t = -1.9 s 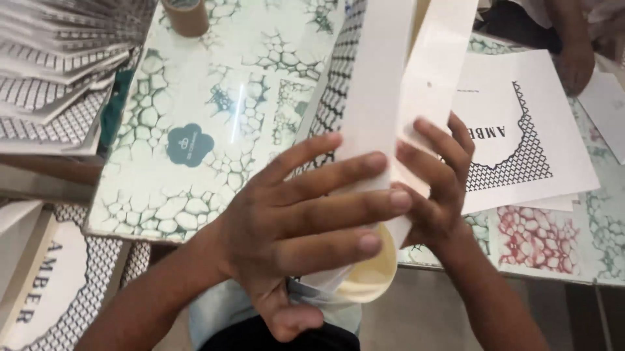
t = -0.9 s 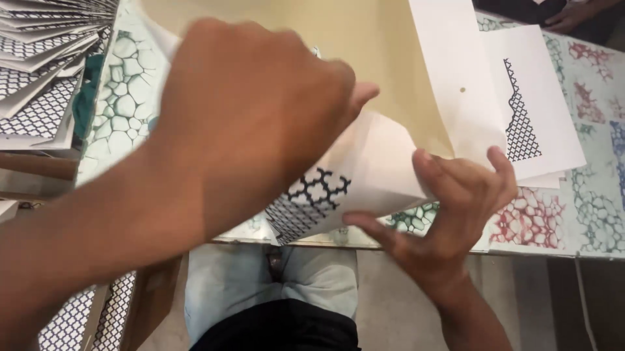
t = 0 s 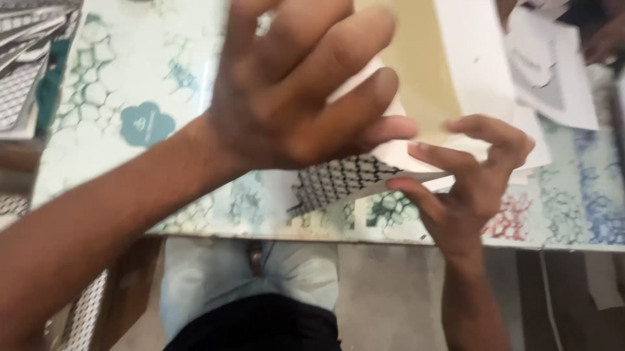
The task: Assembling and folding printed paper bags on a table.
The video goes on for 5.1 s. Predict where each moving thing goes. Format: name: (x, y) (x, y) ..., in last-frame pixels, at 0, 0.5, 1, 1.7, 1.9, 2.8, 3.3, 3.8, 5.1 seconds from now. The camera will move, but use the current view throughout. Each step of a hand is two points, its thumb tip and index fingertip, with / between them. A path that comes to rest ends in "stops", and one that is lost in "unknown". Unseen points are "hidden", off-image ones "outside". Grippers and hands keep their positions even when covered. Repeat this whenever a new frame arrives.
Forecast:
white AMBER printed paper bag: (400, 107) (376, 105) (376, 101) (325, 160) (289, 153) (244, 174) (249, 168) (238, 182) (219, 165)
left hand: (367, 131)/(357, 76) (399, 164)/(405, 103) (427, 221)/(388, 189) (295, 78)/(214, 18) (256, 39)/outside (185, 97)/(172, 61) (176, 93)/(170, 62) (189, 146)/(176, 114) (236, 205)/(146, 144)
right hand: (386, 185)/(424, 143) (382, 199)/(413, 185) (454, 209)/(469, 184) (599, 129)/(561, 125) (540, 71)/(514, 63) (304, 133)/(346, 98) (306, 127)/(348, 102) (310, 123)/(347, 106) (234, 57)/(242, 69)

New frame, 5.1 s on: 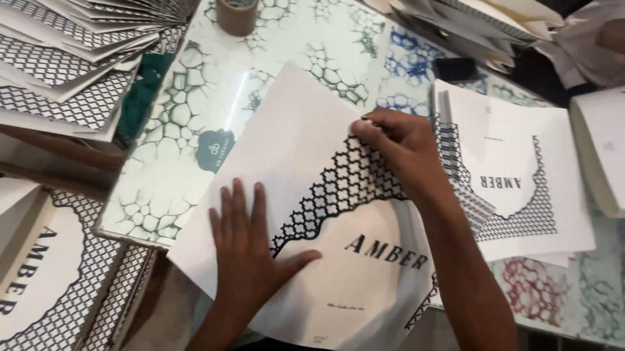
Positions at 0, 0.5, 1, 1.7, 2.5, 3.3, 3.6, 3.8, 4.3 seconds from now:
white AMBER printed paper bag: (317, 219) (379, 270) (315, 197) (298, 213) (315, 220) (284, 225) (297, 209) (301, 204) (306, 196)
left hand: (317, 256)/(254, 186) (291, 244)/(270, 209) (234, 176)/(221, 151) (226, 189)/(207, 161) (225, 189)/(205, 160) (243, 169)/(235, 134) (267, 139)/(269, 111) (270, 142)/(272, 113) (264, 145)/(262, 106)
right hand: (359, 129)/(357, 137) (345, 130)/(378, 95) (372, 183)/(409, 156) (419, 161)/(421, 147) (459, 177)/(468, 164) (353, 160)/(380, 143) (359, 153)/(382, 133) (360, 151)/(381, 129) (357, 155)/(392, 125)

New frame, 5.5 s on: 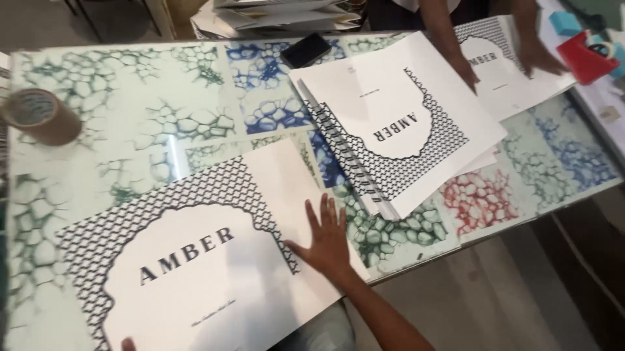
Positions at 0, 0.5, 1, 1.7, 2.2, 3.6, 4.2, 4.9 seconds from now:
white AMBER printed paper bag: (210, 268) (225, 263) (226, 264) (235, 245) (246, 245) (225, 266) (229, 266) (233, 264)
right hand: (286, 245)/(311, 199) (301, 237)/(328, 195) (317, 235)/(326, 208) (322, 218)/(337, 204) (313, 215)/(328, 186) (271, 241)/(277, 207) (268, 240)/(271, 201) (241, 205)/(251, 166)

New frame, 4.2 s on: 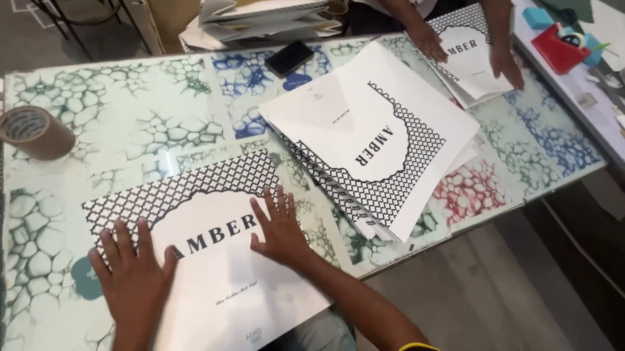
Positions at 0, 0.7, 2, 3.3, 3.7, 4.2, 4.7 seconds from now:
left hand: (174, 250)/(144, 228) (172, 231)/(149, 195) (149, 213)/(115, 191) (185, 293)/(157, 270) (177, 291)/(145, 271) stops
right hand: (253, 238)/(255, 200) (226, 205)/(235, 168) (222, 198)/(220, 164) (222, 192)/(223, 161) (221, 193)/(226, 159) stops

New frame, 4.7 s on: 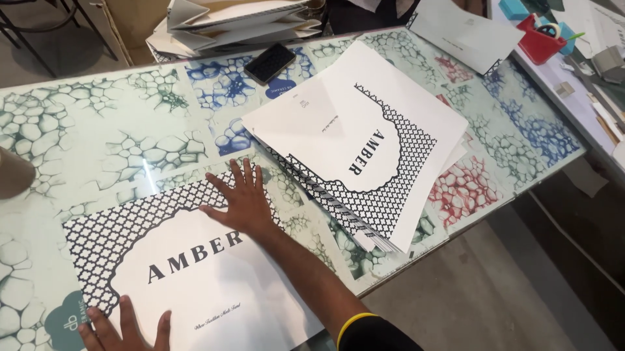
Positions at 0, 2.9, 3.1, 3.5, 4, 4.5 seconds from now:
white AMBER printed paper bag: (200, 278) (183, 303) (179, 304) (153, 291) (157, 288) (182, 277)
stack of flat AMBER paper bags: (356, 144) (356, 144) (356, 144) (356, 144) (357, 135) (361, 119)
right hand: (202, 210)/(207, 172) (210, 211)/(217, 183) (231, 216)/(234, 192) (366, 233)/(396, 213) (343, 231)/(375, 206) (321, 200)/(359, 183)

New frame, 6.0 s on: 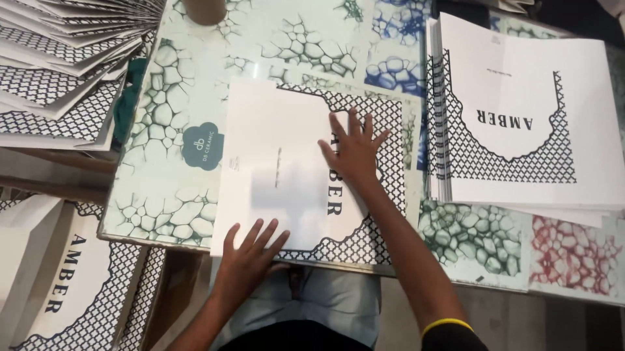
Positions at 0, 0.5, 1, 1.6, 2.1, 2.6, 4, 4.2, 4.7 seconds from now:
white AMBER printed paper bag: (312, 175) (332, 192) (311, 153) (304, 159) (309, 169) (305, 179) (307, 183) (304, 190) (316, 184)
left hand: (283, 267)/(286, 232) (247, 239)/(256, 216) (326, 262)/(309, 215) (322, 244)/(311, 211) (257, 204)/(214, 161) (265, 147)/(252, 122) (281, 149)/(288, 148) (294, 144)/(296, 134) (333, 165)/(310, 142)
right hand: (322, 143)/(334, 113) (388, 265)/(379, 245) (384, 63)/(387, 14) (298, 155)/(314, 117) (304, 174)/(314, 116) (297, 196)/(310, 129) (304, 202)/(308, 159) (302, 181)/(305, 143) (334, 105)/(333, 74)

